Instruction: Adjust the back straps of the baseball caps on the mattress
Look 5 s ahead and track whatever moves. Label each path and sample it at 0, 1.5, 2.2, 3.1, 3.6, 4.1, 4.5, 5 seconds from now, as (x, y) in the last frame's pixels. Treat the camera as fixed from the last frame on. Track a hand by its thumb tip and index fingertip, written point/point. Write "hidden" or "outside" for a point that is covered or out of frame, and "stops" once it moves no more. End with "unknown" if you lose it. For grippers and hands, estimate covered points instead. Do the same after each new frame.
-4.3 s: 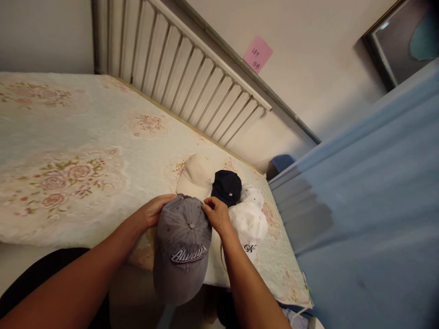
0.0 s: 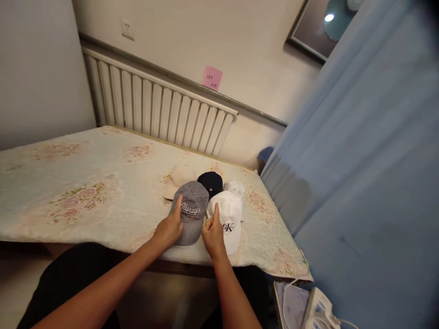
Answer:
gray cap with 'Always' lettering: (191, 210) (190, 211) (188, 215) (182, 240) (177, 256) (170, 271) (163, 276) (162, 281)
left hand: (179, 223)/(179, 198) (175, 225)/(179, 201) (176, 204)/(177, 205) (169, 226)/(181, 216) (166, 241)/(173, 237) (175, 239)/(177, 239) (177, 243)/(179, 240) (179, 245)/(182, 243)
right hand: (207, 226)/(216, 204) (206, 228)/(212, 207) (198, 244)/(201, 232) (214, 222)/(203, 225) (204, 227)/(204, 225) (197, 233)/(198, 228) (184, 241)/(180, 231) (185, 239)/(178, 237)

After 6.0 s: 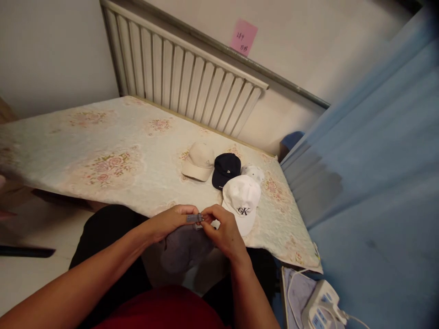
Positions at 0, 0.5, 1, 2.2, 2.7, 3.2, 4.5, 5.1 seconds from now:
gray cap with 'Always' lettering: (184, 249) (183, 252) (180, 248) (174, 252) (148, 205) (146, 173) (148, 167) (148, 167)
white cap with CK logo: (241, 202) (241, 202) (241, 202) (241, 202) (241, 202) (241, 202) hidden (212, 223)
left hand: (203, 218)/(198, 223) (203, 221)/(199, 228) (201, 218)/(196, 224) (181, 204)/(181, 205) (151, 165)/(152, 167) (134, 158)/(126, 158) (185, 208)/(187, 204) (195, 191)/(206, 197)
right hand: (205, 222)/(200, 219) (203, 225)/(204, 221) (204, 221)/(198, 222) (205, 216)/(204, 224) (183, 200)/(184, 197) (185, 170)/(188, 169) unknown

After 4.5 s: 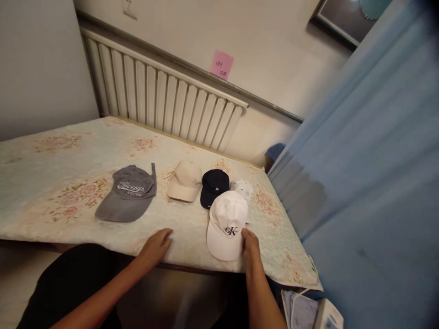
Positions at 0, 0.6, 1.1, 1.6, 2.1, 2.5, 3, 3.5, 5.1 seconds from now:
white cap with CK logo: hidden (201, 255) (187, 276) (182, 289) (175, 299) (182, 299) (173, 303) (166, 295) (135, 195)
left hand: (171, 239)/(173, 233) (179, 220)/(193, 225) (183, 251)/(195, 231) (185, 271)/(205, 238) (196, 256)/(196, 257) (194, 251)/(195, 259) (184, 245)/(185, 255) (169, 230)/(171, 229) (113, 198)/(108, 199)

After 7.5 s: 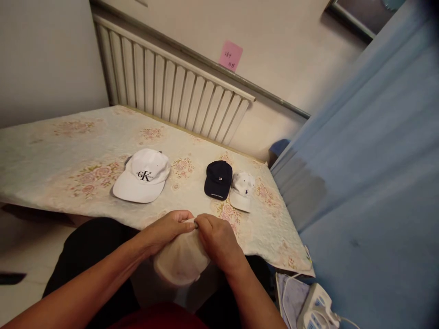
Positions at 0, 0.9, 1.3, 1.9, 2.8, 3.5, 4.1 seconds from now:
beige cap: (182, 258) (182, 267) (181, 263) (181, 274) (157, 216) (143, 171) (142, 173)
left hand: (198, 225)/(194, 227) (197, 228)/(196, 232) (192, 227)/(191, 230) (193, 235)/(192, 239) unknown
right hand: (202, 227)/(194, 226) (209, 223)/(205, 225) (201, 228)/(199, 220) (203, 232)/(203, 232) (190, 208)/(189, 203) (186, 200)/(189, 199) (219, 194)/(222, 195)

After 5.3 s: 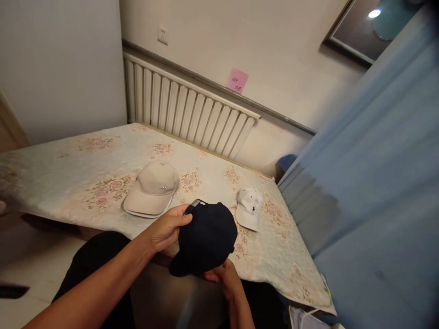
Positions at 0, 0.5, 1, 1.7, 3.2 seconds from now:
dark navy cap: (207, 238) (205, 252) (202, 270) (198, 271) (192, 183)
left hand: (195, 217)/(203, 209) (211, 240)/(217, 229) (212, 238)/(216, 240) (208, 231)/(208, 238) (170, 183)/(176, 171)
right hand: (213, 259)/(212, 254) (230, 223)/(225, 221) (220, 228)/(214, 227) (212, 230)/(211, 232) (222, 241)/(222, 241)

